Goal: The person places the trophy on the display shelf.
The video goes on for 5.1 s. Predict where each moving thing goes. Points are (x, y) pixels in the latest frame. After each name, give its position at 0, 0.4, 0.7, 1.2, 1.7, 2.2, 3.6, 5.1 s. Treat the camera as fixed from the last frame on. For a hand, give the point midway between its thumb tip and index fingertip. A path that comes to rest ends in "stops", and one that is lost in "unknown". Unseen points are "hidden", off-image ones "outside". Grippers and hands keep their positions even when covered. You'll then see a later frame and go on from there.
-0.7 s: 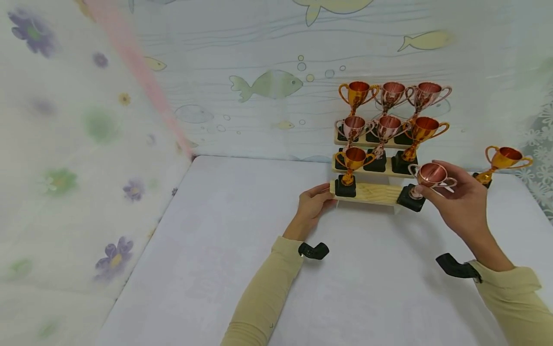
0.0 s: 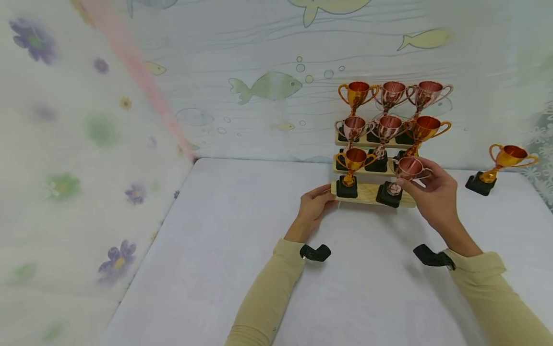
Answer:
rose-gold trophy with black base: (400, 181) (390, 177) (387, 176) (383, 173) stops
right hand: (402, 169) (391, 165) (387, 163) (383, 160) (388, 166) (436, 179) (508, 167) (497, 161)

